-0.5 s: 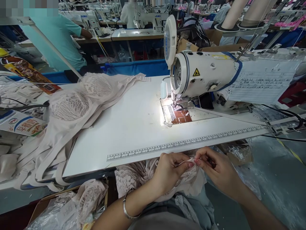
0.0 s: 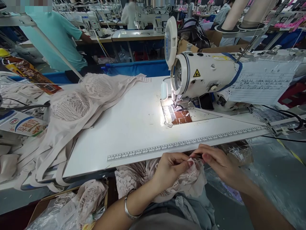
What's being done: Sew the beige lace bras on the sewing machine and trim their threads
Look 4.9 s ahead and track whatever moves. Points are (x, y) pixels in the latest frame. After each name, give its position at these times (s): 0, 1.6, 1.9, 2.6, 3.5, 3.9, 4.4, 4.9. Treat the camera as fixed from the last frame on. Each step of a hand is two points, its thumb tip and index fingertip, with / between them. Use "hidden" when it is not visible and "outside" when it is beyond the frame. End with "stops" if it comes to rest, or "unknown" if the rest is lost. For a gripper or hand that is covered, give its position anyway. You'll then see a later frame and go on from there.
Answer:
beige lace bra: (187, 181) (207, 192) (154, 189) (154, 181) stops
beige lace bra: (81, 99) (81, 99) (81, 99) (81, 99) (57, 88) (160, 150) (163, 140) (165, 144)
black thread snips: (201, 155) hidden hidden (192, 124) (183, 136) (177, 145) (178, 134) (175, 134)
left hand: (197, 161)/(195, 167) outside/(201, 203) (135, 192)/(127, 201) (96, 121)/(99, 121) outside/(33, 109) (121, 110)/(122, 103) (159, 148)/(161, 143) (162, 139)/(154, 154)

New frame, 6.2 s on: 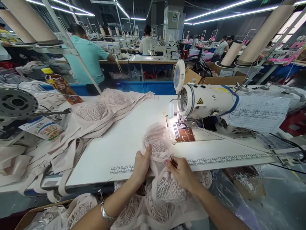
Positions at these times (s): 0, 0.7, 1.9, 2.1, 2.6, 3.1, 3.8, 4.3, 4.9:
beige lace bra: (162, 163) (185, 156) stops
black thread snips: (174, 162) (192, 147) (184, 133) (182, 134) (182, 135) (184, 133) (181, 137) stops
left hand: (154, 143)/(153, 152) (178, 154)/(183, 149) (180, 141)/(178, 134) (180, 141)/(178, 136) (181, 141)/(178, 131) (181, 141)/(178, 131) (180, 141)/(179, 134) (180, 140)/(178, 132) (180, 139)/(178, 129)
right hand: (162, 160)/(171, 170) (187, 149)/(194, 154) (183, 132)/(183, 133) (184, 132)/(181, 133) (184, 134)/(178, 129) (182, 132)/(184, 135) (183, 133)/(178, 131) (184, 134)/(179, 130) (185, 134)/(179, 129)

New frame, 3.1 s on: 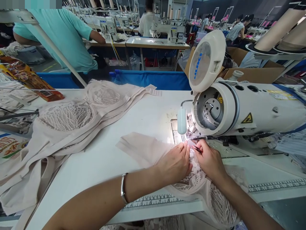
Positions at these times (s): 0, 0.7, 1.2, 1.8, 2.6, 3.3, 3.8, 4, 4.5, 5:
beige lace bra: (201, 182) (200, 180) (200, 179) (201, 179) (197, 176) (196, 171) (197, 164) (196, 162) (194, 159) (194, 156)
black thread snips: (197, 149) (193, 154) (193, 153) (193, 151) (194, 149) (207, 174) (203, 156) (200, 154) (201, 153) (202, 152)
left hand: (194, 163)/(190, 145) (192, 162)/(190, 149) (192, 160)/(189, 146) (192, 159)/(189, 142) (184, 154)/(186, 155) (191, 165)/(187, 157) (193, 164)/(187, 160) (193, 163)/(185, 159) (193, 162)/(185, 153) (193, 165)/(188, 147)
right hand: (195, 147)/(197, 150) (196, 150)/(189, 144) (198, 150)/(190, 143) (198, 150)/(189, 141) (198, 147)/(189, 142) (202, 167)/(207, 175) (207, 157)/(191, 143) (206, 155)/(191, 141) (205, 152)/(190, 142) (205, 148)/(189, 144)

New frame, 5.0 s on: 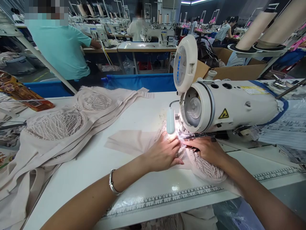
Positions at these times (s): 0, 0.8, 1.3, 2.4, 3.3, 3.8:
beige lace bra: (186, 155) (188, 156) (186, 152) (182, 146) (185, 148) (184, 148)
black thread snips: (195, 149) (204, 160) (198, 153) (197, 150) (196, 141) (194, 149)
left hand: (185, 163)/(180, 146) (187, 163)/(181, 149) (185, 159)/(182, 145) (169, 141)/(173, 144) (186, 160)/(182, 146) (181, 154)/(183, 143)
right hand: (197, 146)/(182, 143) (205, 153)/(189, 150) (204, 150)/(186, 144) (199, 149)/(185, 142) (192, 140)/(191, 141) (199, 147)/(183, 140)

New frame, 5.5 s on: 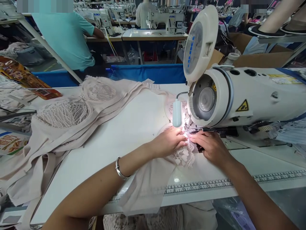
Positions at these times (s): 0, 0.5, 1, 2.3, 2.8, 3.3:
beige lace bra: (178, 137) (177, 134) (175, 134) (161, 109) (166, 105) (150, 109)
black thread snips: (200, 148) (199, 149) (199, 149) hidden hidden (212, 133)
left hand: (188, 143)/(184, 143) (181, 142)/(183, 143) (181, 140)/(180, 143) (169, 118)/(177, 118) (169, 113)/(180, 109) (145, 121)/(151, 111)

